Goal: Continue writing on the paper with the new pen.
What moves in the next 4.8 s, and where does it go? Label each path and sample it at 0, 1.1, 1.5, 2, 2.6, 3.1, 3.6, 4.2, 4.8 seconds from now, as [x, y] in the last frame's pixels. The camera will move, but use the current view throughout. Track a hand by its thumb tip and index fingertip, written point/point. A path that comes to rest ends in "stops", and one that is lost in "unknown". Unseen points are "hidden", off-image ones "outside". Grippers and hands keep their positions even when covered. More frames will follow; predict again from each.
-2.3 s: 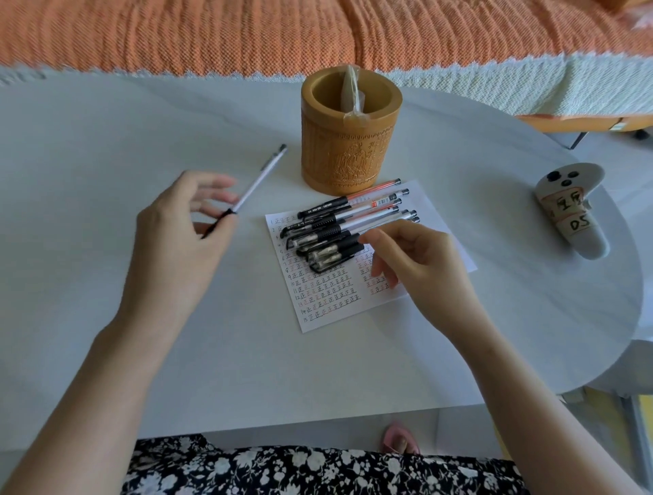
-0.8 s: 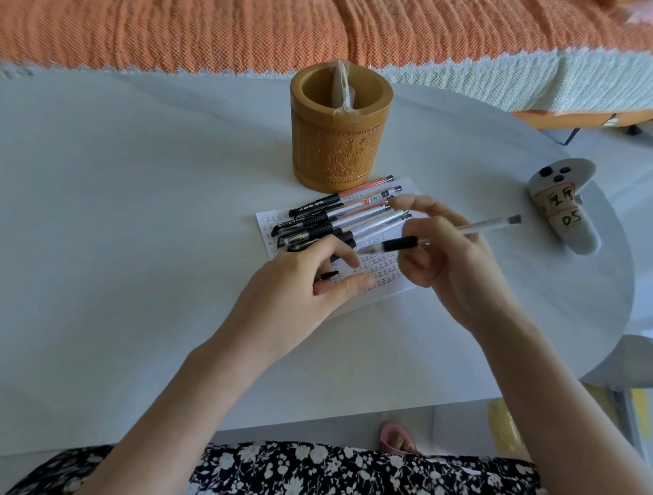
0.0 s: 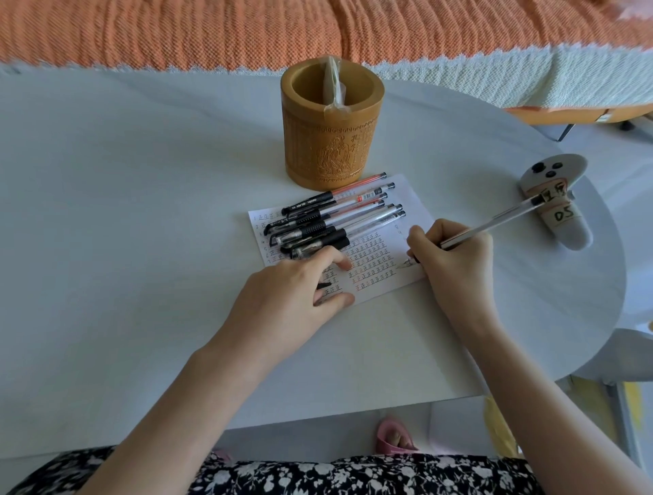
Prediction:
clear gel pen with black grip: [480, 229] [478, 229] [475, 228] [475, 228] [473, 229] [475, 228] [474, 229] [477, 227] [442, 233]
black and clear pen cap: [321, 286] [320, 287] [321, 287] [321, 287] [321, 288] [320, 288] [321, 287] [322, 288] [343, 284]
left hand: [356, 293]/[351, 266] [356, 291]/[350, 264] [356, 291]/[351, 264] [356, 291]/[351, 264] [356, 291]/[350, 264] [356, 291]/[351, 264] [357, 290]/[350, 262] [358, 292]/[353, 266] [367, 286]/[385, 244]
right hand: [413, 231]/[434, 262] [416, 236]/[439, 261] [414, 241]/[442, 259] [414, 241]/[440, 259] [412, 242]/[439, 260] [412, 243]/[438, 263] [413, 243]/[444, 258] [416, 240]/[444, 259] [368, 230]/[397, 262]

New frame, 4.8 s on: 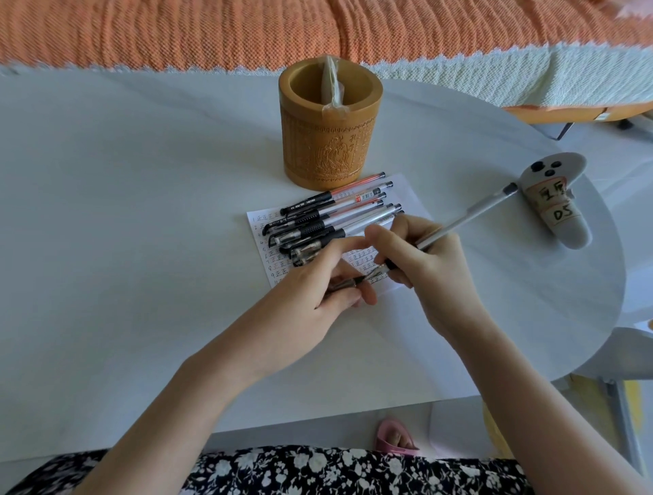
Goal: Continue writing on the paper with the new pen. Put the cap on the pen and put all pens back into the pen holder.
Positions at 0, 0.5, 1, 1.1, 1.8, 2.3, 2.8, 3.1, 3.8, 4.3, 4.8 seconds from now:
clear gel pen with black grip: [441, 233] [427, 234] [391, 209] [390, 209] [339, 247] [343, 262] [343, 262] [343, 262] hidden hidden hidden
black and clear pen cap: [342, 285] [331, 276] [339, 256] [339, 256] [305, 267] [296, 293] [296, 293] [296, 293] hidden hidden hidden
bunch of gel pens: [333, 216] [333, 216] [333, 216] [333, 216] [333, 216] [332, 221] [329, 232] [328, 234] [333, 240] [345, 233] [380, 169]
left hand: [366, 286]/[384, 244] [362, 275]/[363, 265] [353, 260]/[348, 283] [351, 260]/[351, 278] [309, 235]/[302, 222] [320, 263]/[304, 228] [315, 287]/[268, 203] [313, 290]/[262, 200] [310, 294]/[263, 203] [308, 293]/[247, 198] [303, 260]/[262, 190]
right hand: [367, 230]/[396, 262] [357, 222]/[355, 256] [356, 240]/[352, 251] [354, 239]/[351, 252] [360, 211]/[352, 236] [354, 230]/[357, 207] [347, 268]/[334, 183] [346, 267]/[329, 187] [341, 268]/[340, 209] [347, 257]/[348, 224] [358, 184]/[360, 181]

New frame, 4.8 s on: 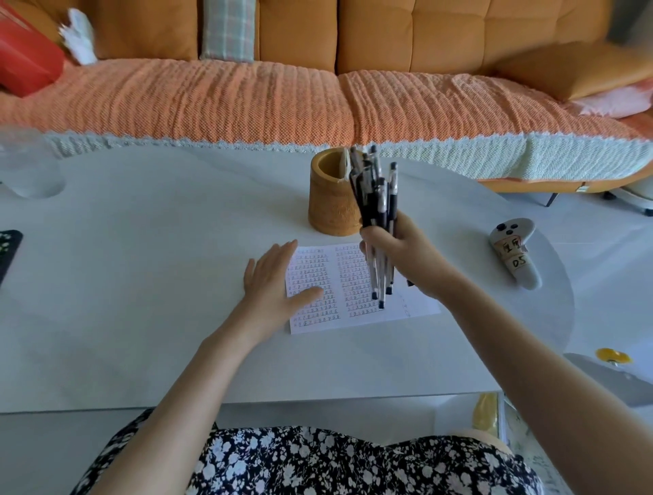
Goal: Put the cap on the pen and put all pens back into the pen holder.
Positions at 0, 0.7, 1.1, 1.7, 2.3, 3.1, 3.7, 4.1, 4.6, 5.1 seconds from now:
bamboo pen holder: [337, 194] [345, 190] [344, 206] [328, 239] [314, 241] stops
bunch of gel pens: [377, 223] [414, 208] [420, 202] [399, 202] [350, 176] [318, 172] [284, 169] [255, 178] [262, 181] [274, 188]
pair of black gel pens: hidden hidden hidden hidden hidden hidden [350, 174] [313, 163] [302, 203] [302, 203]
left hand: [322, 284]/[295, 234] [355, 202]/[321, 151] [362, 222]/[319, 165] [347, 261]/[307, 199] [331, 160]/[375, 180] [308, 164]/[337, 165] [297, 160]/[318, 174] [264, 175]/[286, 190] [270, 182]/[292, 196] [281, 188]/[305, 205]
right hand: [362, 232]/[364, 230] [393, 207]/[390, 203] [398, 200]/[391, 193] [375, 199]/[368, 189] [327, 173]/[331, 187] [309, 154]/[296, 167] [356, 145]/[340, 145] [309, 149]/[301, 146] [325, 149]/[324, 134] [287, 147]/[298, 164]

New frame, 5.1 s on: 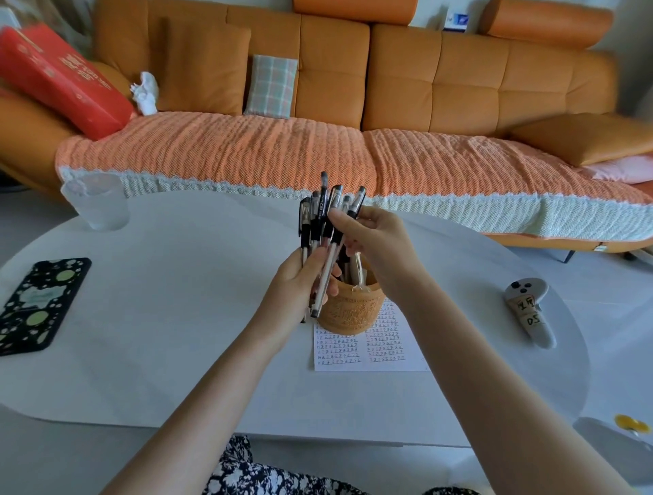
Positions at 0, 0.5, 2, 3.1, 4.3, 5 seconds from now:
bunch of gel pens: [318, 245] [293, 249] [309, 253] [321, 262] [325, 267] [301, 268]
pair of black gel pens: [335, 245] [363, 224] [336, 263] hidden hidden hidden
red-ink gel pen with black cap: hidden [307, 252] [400, 212] [363, 255] [372, 261] [372, 261]
clear gel pen with black grip: hidden hidden hidden hidden [335, 247] [359, 227]
left hand: [323, 244]/[340, 258] [304, 247]/[317, 255] [324, 256]/[335, 263] [331, 262]/[346, 265] [336, 268]/[351, 273] [315, 264]/[327, 270]
right hand: [330, 212]/[336, 224] [354, 195]/[378, 192] [417, 180]/[410, 189] [361, 228]/[364, 233] [366, 223]/[366, 249] [364, 200]/[370, 203]

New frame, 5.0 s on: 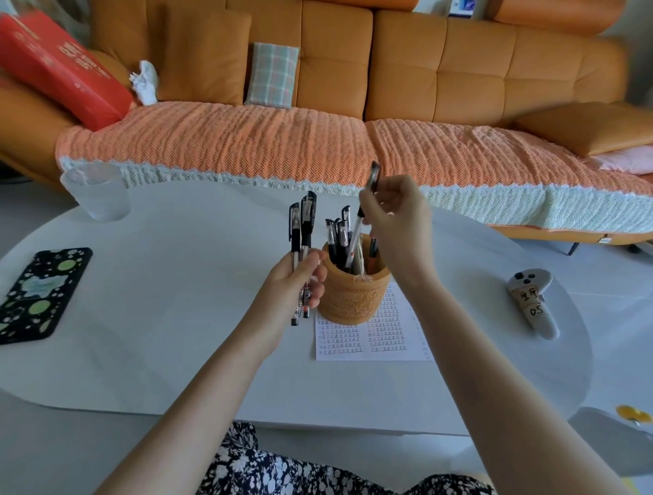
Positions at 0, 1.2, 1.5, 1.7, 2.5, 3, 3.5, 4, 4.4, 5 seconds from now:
bunch of gel pens: [302, 257] [296, 259] [296, 257] [299, 257] [298, 241] [316, 250] [336, 253] [357, 215] [347, 248] [345, 247]
red-ink gel pen with black cap: hidden [303, 255] [302, 254] [304, 254] [403, 222] [388, 245] stops
clear gel pen with black grip: [307, 250] [347, 243] [340, 251] [339, 251] [340, 251] hidden hidden hidden hidden hidden
left hand: [317, 253]/[329, 259] [308, 252]/[324, 257] [307, 251]/[323, 254] [310, 251]/[326, 253] [314, 227]/[332, 225] [331, 244]/[349, 251] [354, 248]/[366, 267] [315, 244]/[310, 213] [336, 245]/[338, 204] [335, 250]/[331, 207]
right hand: [367, 188]/[373, 191] [347, 217]/[350, 226] [343, 236]/[349, 246] [342, 234]/[352, 249] [412, 175]/[407, 187] [387, 202]/[394, 190] [332, 212]/[339, 224] [363, 180]/[368, 197] [335, 235]/[348, 204] [340, 241]/[340, 218]

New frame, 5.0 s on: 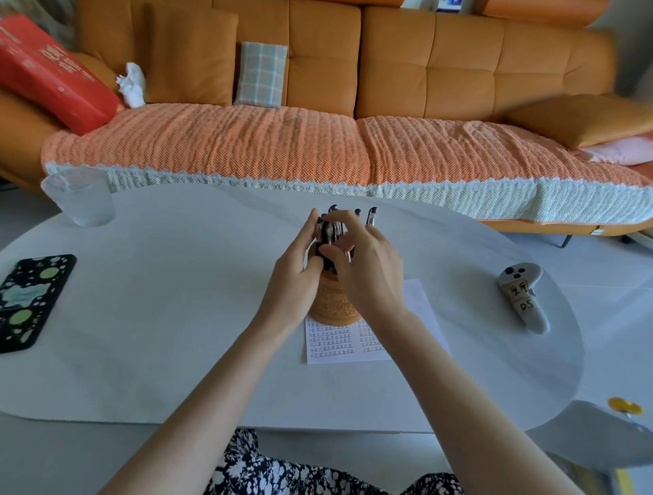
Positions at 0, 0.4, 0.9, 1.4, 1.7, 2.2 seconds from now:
bamboo pen holder: [338, 286] [338, 286] [338, 286] [342, 282] [350, 268] [355, 242]
bunch of gel pens: [330, 247] [335, 250] [339, 248] [334, 251] [340, 236] [350, 211]
red-ink gel pen with black cap: [355, 248] [355, 248] [355, 248] [354, 248] [362, 234] [365, 211]
red-ink gel pen with black cap: [367, 233] [367, 233] [370, 247] [373, 260] [379, 245] [380, 218]
left hand: [320, 250]/[315, 206] [336, 240]/[318, 193] [340, 230]/[334, 192] [305, 226]/[303, 216] [326, 312]/[321, 286] [333, 342]/[330, 306]
right hand: [325, 241]/[324, 218] [371, 210]/[387, 181] [358, 227]/[355, 203] [323, 299]/[360, 240] [335, 280]/[366, 230] [345, 246]/[373, 212]

